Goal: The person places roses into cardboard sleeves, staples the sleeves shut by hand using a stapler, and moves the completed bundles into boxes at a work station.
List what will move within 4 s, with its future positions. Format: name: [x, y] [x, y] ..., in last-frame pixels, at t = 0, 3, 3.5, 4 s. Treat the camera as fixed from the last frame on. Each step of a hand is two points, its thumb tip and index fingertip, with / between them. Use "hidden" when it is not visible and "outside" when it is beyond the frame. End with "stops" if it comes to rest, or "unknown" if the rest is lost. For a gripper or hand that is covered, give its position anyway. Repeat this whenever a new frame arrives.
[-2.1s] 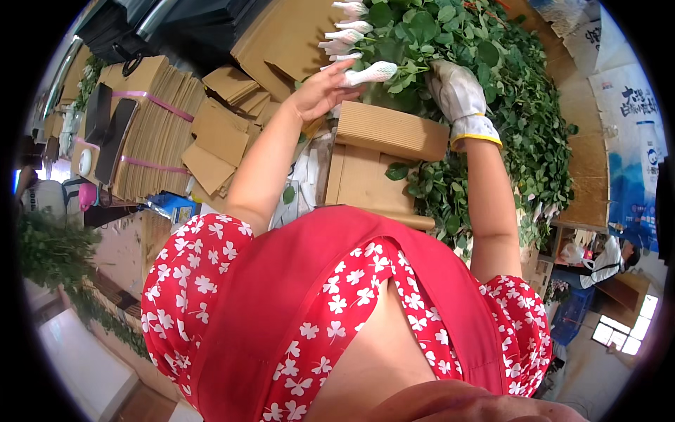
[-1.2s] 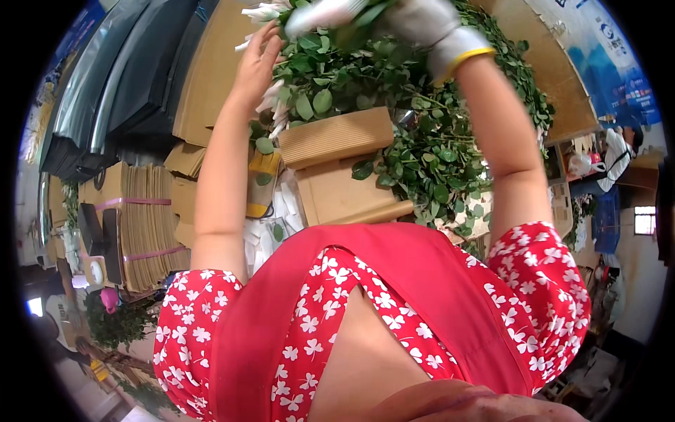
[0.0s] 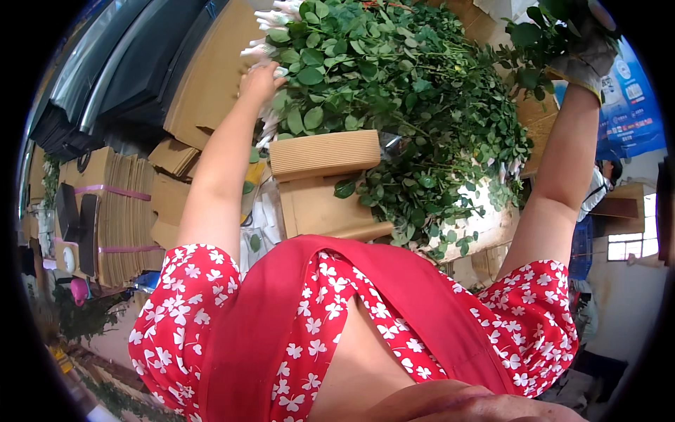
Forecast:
left hand: [282, 82]/[275, 67] [262, 99]/[261, 83] [281, 107]/[279, 94] [273, 99]/[268, 86]

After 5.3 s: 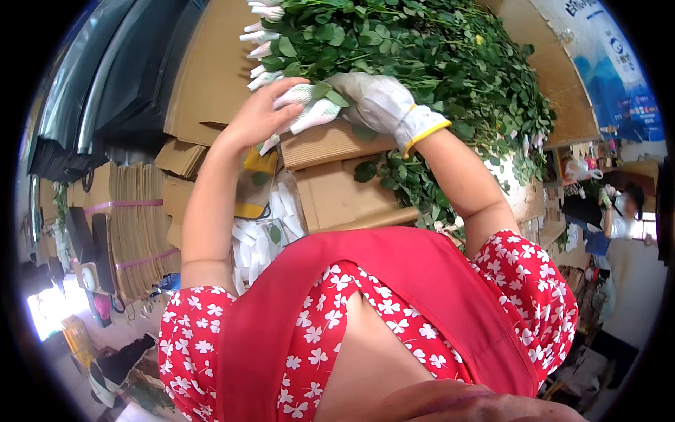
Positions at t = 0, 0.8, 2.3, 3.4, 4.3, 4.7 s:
long-stemmed pink rose: hidden [398, 72] [375, 198] stops
bunch of roses with white bud nets: hidden hidden hidden [332, 61] [421, 73] [467, 121]
left hand: [300, 104]/[302, 84] [272, 121]/[272, 105] [270, 193]/[270, 186] [265, 57]/[292, 52] [351, 33]/[401, 41] [473, 148]/[480, 110]
right hand: [344, 108]/[330, 84] [405, 86]/[403, 66] [407, 95]/[399, 87] [383, 58]/[391, 11] [424, 88]/[453, 28] [497, 103]/[498, 78]

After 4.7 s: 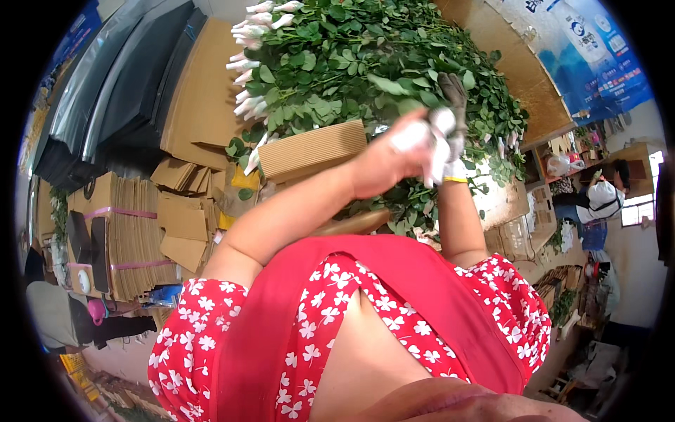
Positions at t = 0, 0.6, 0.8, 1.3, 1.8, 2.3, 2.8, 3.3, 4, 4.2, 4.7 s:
bunch of roses with white bud nets: [424, 121] [470, 96] [461, 85] [419, 78] [386, 101] [611, 166] [595, 104] [294, 83] hidden hidden hidden
left hand: [424, 139]/[434, 109] [386, 165]/[395, 149] [365, 157]/[372, 141] [415, 130]/[427, 96] [375, 113]/[381, 85] [293, 192]/[297, 185] [307, 224]/[304, 207] [317, 235]/[322, 210] [267, 112]/[272, 103] [296, 123]/[297, 108] [264, 110]/[254, 106]
right hand: [453, 103]/[453, 80] [504, 99]/[499, 75] [469, 78]/[464, 51] [438, 76]/[436, 46] [410, 91]/[392, 71] [592, 145]/[598, 129] [559, 113]/[558, 111] [319, 89]/[313, 80] [331, 96]/[320, 77] [325, 108]/[306, 92] [350, 83]/[330, 69]

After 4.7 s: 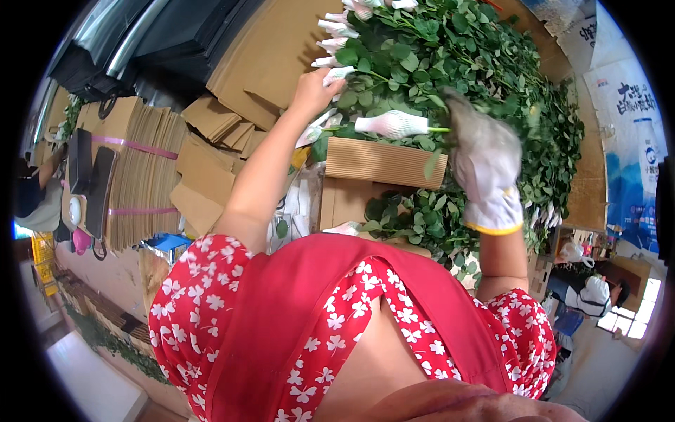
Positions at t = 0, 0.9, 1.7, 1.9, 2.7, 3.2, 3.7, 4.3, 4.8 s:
long-stemmed pink rose: [395, 227] [395, 227] [395, 227] [395, 227] [374, 232] [369, 234] [354, 234] stops
long-stemmed pink rose: [435, 129] [631, 289] [613, 261] [419, 234] [361, 200] [349, 205] stops
long-stemmed pink rose: [353, 74] [624, 313] [618, 272] [398, 214] [372, 210] [359, 216] [373, 207] [354, 205] [351, 224]
left hand: [343, 86]/[333, 77] [318, 136]/[317, 124] [299, 194]/[285, 191] [338, 234]/[349, 222] [338, 238]/[349, 223] [335, 238]/[345, 216] [338, 216]/[355, 204] [341, 237]/[351, 213] [331, 216]/[322, 198]
right hand: [466, 122]/[452, 95] [595, 217]/[598, 206] [570, 227]/[583, 210] [453, 231]/[453, 208] [387, 207]/[384, 188] [364, 205]/[362, 191] [368, 233]/[366, 224] [370, 214]/[365, 204] [366, 236]/[351, 204]

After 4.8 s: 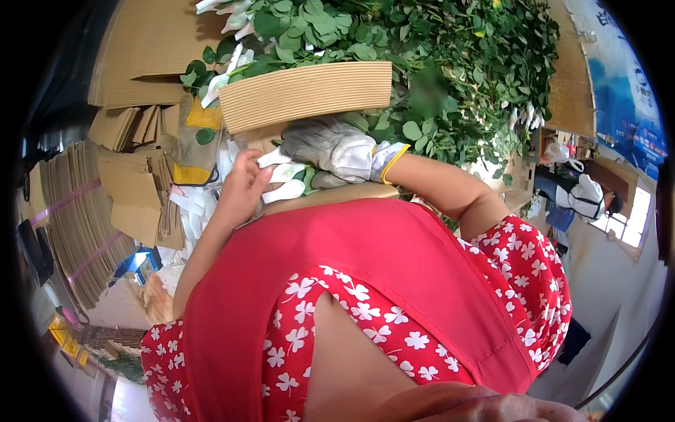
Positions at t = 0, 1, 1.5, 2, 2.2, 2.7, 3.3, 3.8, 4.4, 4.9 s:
long-stemmed pink rose: [301, 187] [301, 187] [287, 191] [308, 183] [309, 183] [332, 182] stops
long-stemmed pink rose: [262, 173] [262, 173] [262, 173] [278, 162] [285, 163] [631, 198] hidden hidden hidden hidden
long-stemmed pink rose: [297, 170] [296, 168] [287, 175] [309, 166] [313, 166] [350, 161] [357, 155] [350, 159] stops
rose with white bud net: hidden hidden hidden hidden hidden hidden hidden [347, 52] hidden outside
left hand: [272, 170]/[258, 151] [262, 179]/[259, 155] [291, 193]/[292, 164] [294, 195]/[296, 167] [294, 194]/[295, 167] [286, 188]/[289, 162] [284, 182]/[283, 149] [284, 193]/[287, 165] [289, 195]/[292, 167] [283, 197]/[288, 168]
right hand: [319, 179]/[289, 149] [324, 175]/[294, 141] [307, 182]/[317, 174] [303, 151]/[302, 137] [311, 150]/[308, 134] [589, 191]/[594, 178] [521, 185]/[524, 176] [364, 51]/[364, 50] unknown

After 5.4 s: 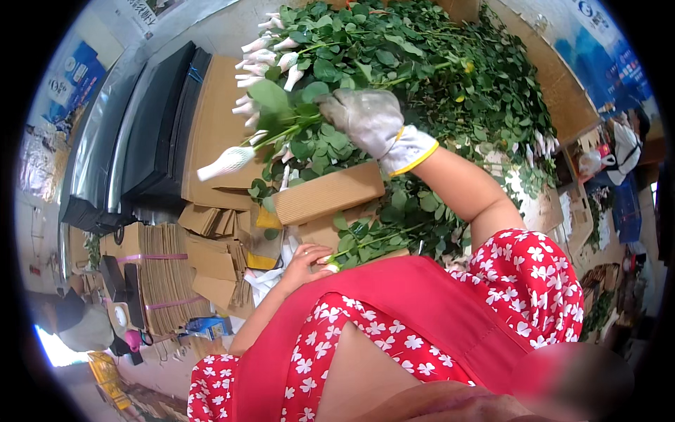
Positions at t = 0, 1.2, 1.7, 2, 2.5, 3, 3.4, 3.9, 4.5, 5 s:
leafy roses with white bud nets: hidden [332, 142] [328, 118] [466, 40] [384, 85] [313, 137] [489, 42] [342, 61] [482, 23] hidden
left hand: [327, 275]/[329, 254] [292, 145]/[284, 132] [312, 133]/[298, 118] [284, 146]/[275, 129] [281, 135]/[274, 120] [299, 148]/[287, 122] [281, 137]/[267, 123] [299, 78]/[290, 54] [294, 124]/[288, 119] [275, 141]/[276, 115]
right hand: [340, 106]/[332, 100] [364, 142]/[358, 134] [346, 122]/[332, 112] outside [335, 33]/[327, 23] [323, 133]/[297, 106] outside [362, 37]/[354, 24] [426, 19]/outside [376, 36]/[361, 23]

